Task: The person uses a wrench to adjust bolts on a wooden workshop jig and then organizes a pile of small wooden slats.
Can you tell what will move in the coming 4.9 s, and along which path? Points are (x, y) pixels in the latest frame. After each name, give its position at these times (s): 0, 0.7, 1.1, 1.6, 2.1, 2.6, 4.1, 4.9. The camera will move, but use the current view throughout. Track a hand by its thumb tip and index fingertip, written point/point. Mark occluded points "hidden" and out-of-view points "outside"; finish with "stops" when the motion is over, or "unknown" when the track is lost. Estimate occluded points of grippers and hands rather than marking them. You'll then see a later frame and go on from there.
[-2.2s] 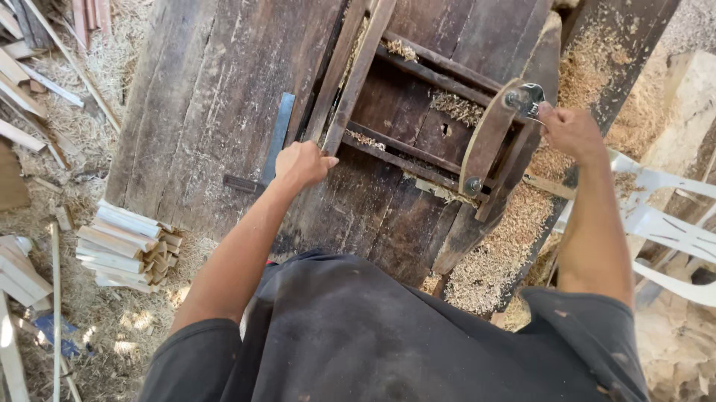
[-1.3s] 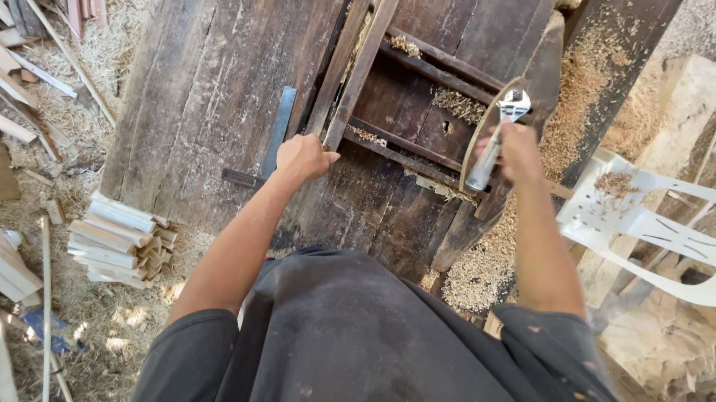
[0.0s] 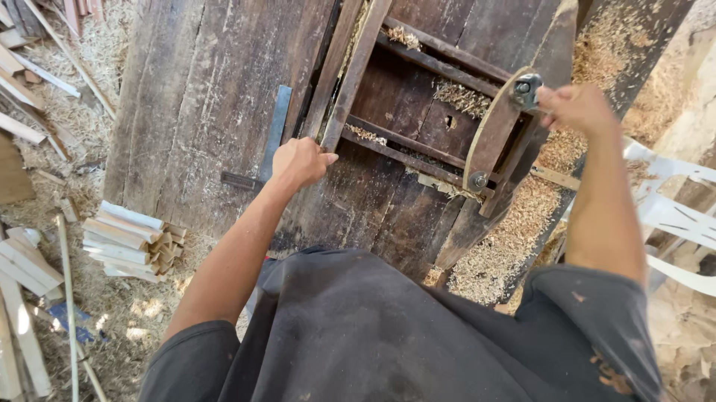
silver adjustable wrench: (548, 98) (483, 109) (549, 133) (557, 93) (523, 120) (524, 113) (544, 99) (549, 95)
right hand: (537, 94)/(540, 117) (483, 106)/(468, 103) (537, 135)/(527, 140) (555, 90)/(571, 114) (528, 119)/(517, 141) (525, 109)/(517, 138) (536, 97)/(547, 119) (540, 94)/(553, 115)

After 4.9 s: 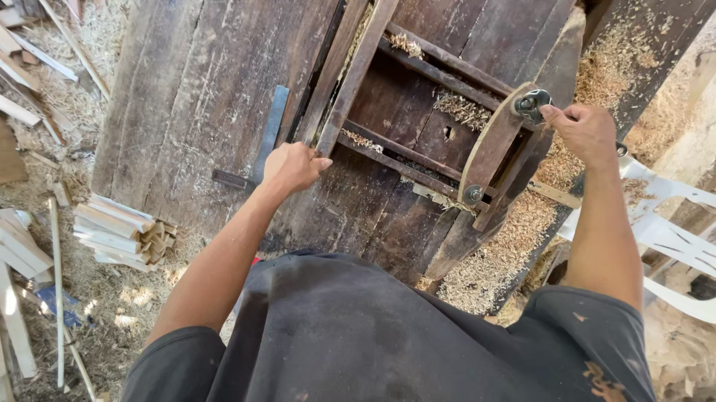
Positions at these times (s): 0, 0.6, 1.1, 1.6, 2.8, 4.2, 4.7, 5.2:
silver adjustable wrench: (552, 113) (528, 128) (517, 179) (483, 214) (447, 295) (157, 221) (179, 189) (171, 170)
try square with blue steel blade: (268, 141) (268, 141) (268, 141) (262, 146) (375, 166) hidden hidden hidden
left hand: (329, 163)/(310, 169) (323, 169)/(305, 170) (324, 171)/(305, 177) (262, 191)/(236, 181) (350, 194)/(367, 181) (72, 228)/(92, 236) (112, 212)/(125, 219) (113, 311)/(127, 314)
right hand: (542, 111)/(555, 133) (527, 118)/(523, 147) (519, 179)/(516, 197) (476, 222)/(482, 244) (432, 331)/(420, 334) (162, 257)/(189, 235) (181, 254)/(206, 231) (185, 279)/(198, 269)

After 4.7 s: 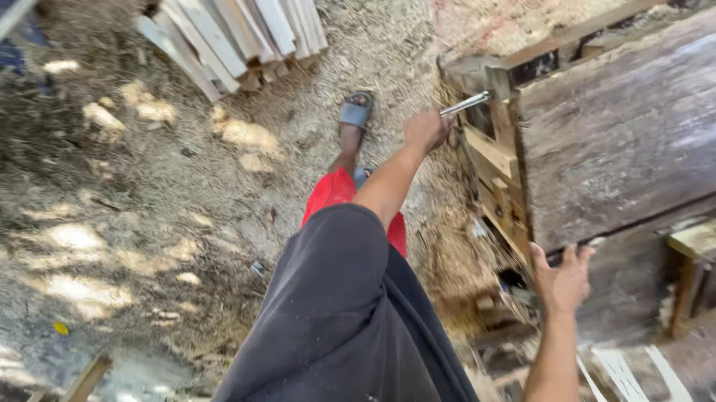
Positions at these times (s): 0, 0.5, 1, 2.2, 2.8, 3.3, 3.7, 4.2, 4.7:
silver adjustable wrench: (450, 111) (469, 87) (469, 87) hidden hidden hidden hidden hidden hidden
bundle of pale wooden slats: hidden hidden (273, 13) (273, 13) (276, 1) outside (357, 7) (382, 4) outside
pinkish wooden slat: hidden hidden hidden (194, 65) (192, 107) (201, 80) stops
pale wooden slat: hidden hidden hidden (220, 32) (238, 53) (238, 53) (232, 27) (234, 48) (234, 48)
left hand: (454, 116)/(436, 124) (281, 182)/(273, 187) (250, 168)/(239, 161) (214, 81)/(215, 86) (201, 112)/(203, 111) (248, 81)/(225, 61) (254, 80)/(238, 53) (202, 80)/(189, 72) (228, 78)/(229, 59)
right hand: (534, 246)/(575, 244) (491, 258)/(511, 260) (302, 169)/(315, 164) (214, 71)/(223, 58) (271, 71)/(269, 41) (279, 72)/(286, 41) (325, 73)/(327, 62) (346, 66)/(342, 56) (278, 96)/(271, 72)

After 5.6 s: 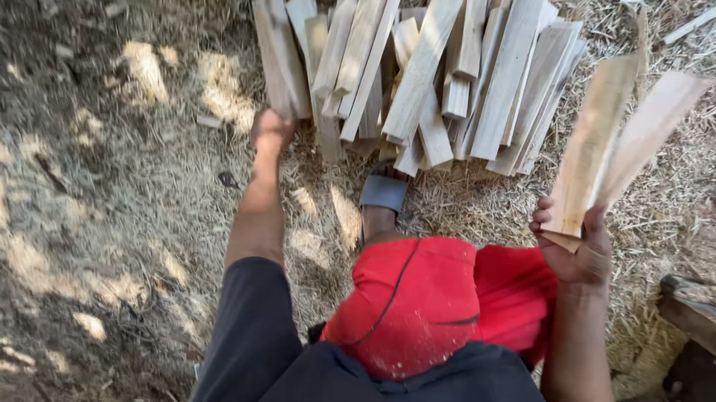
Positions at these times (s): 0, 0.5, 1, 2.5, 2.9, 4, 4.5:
bundle of pale wooden slats: (610, 151) (539, 102) (600, 169) (526, 160) (525, 153) (532, 157) (533, 162)
pinkish wooden slat: (280, 58) (575, 113) hidden hidden hidden hidden hidden
left hand: (300, 108)/(272, 96) (484, 227)/(481, 134) (397, 87)/(348, 38) (482, 205)/(485, 174) (487, 188)/(487, 177) (342, 119)/(321, 116) (395, 110)/(374, 112)
right hand: (600, 210)/(562, 186) (524, 158)/(501, 132) (604, 218)/(559, 188) (512, 181)/(491, 179) (499, 180)/(489, 173) (527, 188)/(505, 172) (527, 191)/(506, 178)

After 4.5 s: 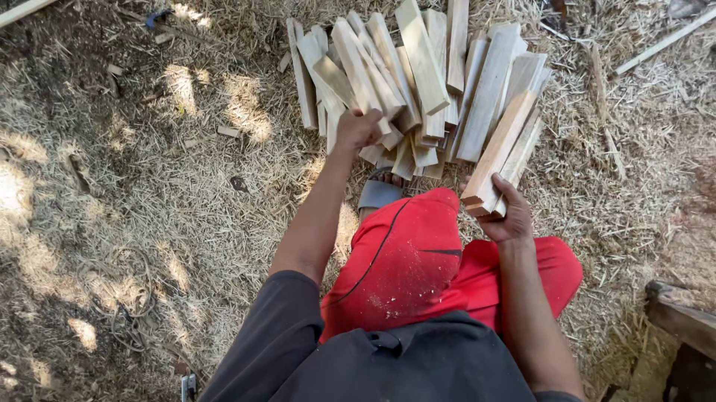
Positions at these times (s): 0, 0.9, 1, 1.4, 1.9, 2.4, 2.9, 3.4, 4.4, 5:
bundle of pale wooden slats: (503, 154) (538, 166) (571, 173) (620, 203) (598, 215) (596, 211) (599, 216) (611, 215) (615, 224) (604, 182)
tan wooden slat: (347, 95) (359, 113) (350, 107) (407, 61) (460, 151) (433, 202) (376, 165) (401, 70) stops
pinkish wooden slat: hidden hidden hidden hidden hidden hidden hidden hidden (450, 119) (426, 152)
left hand: (385, 106)/(369, 112) (393, 138)/(387, 143) (379, 136)/(381, 136) (445, 135)/(435, 108) (425, 134)/(436, 125) (407, 177)/(415, 168) (362, 143)/(365, 138) (460, 173)/(446, 141) (448, 154)/(432, 124) (379, 169)/(400, 180)
right hand: (499, 177)/(482, 171) (540, 182)/(516, 170) (574, 191)/(547, 172) (637, 220)/(616, 186) (632, 225)/(611, 194) (631, 220)/(610, 195) (630, 223)/(600, 199) (631, 227)/(606, 202) (627, 242)/(605, 218) (597, 211)/(580, 186)

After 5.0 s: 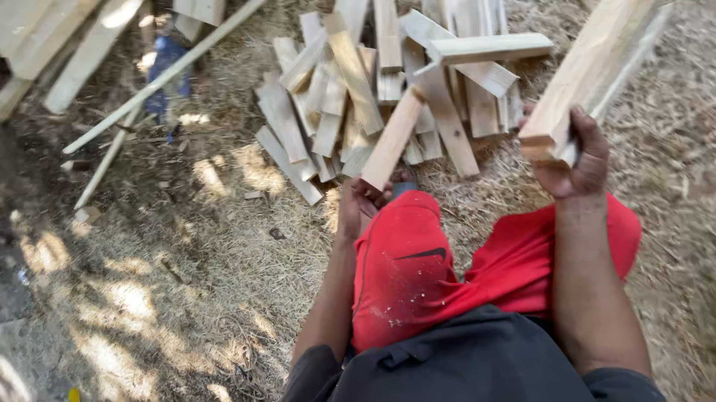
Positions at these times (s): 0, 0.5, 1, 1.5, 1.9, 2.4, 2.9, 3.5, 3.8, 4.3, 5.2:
bundle of pale wooden slats: (593, 78) (607, 93) (622, 110) (484, 331) outside hidden hidden hidden hidden hidden hidden
left hand: (355, 174)/(382, 174) (498, 148)/(483, 108) (543, 177)/(538, 146) outside unknown
right hand: (583, 117)/(559, 97) (524, 116)/(511, 104) (578, 176)/(563, 159) outside/(450, 374) unknown

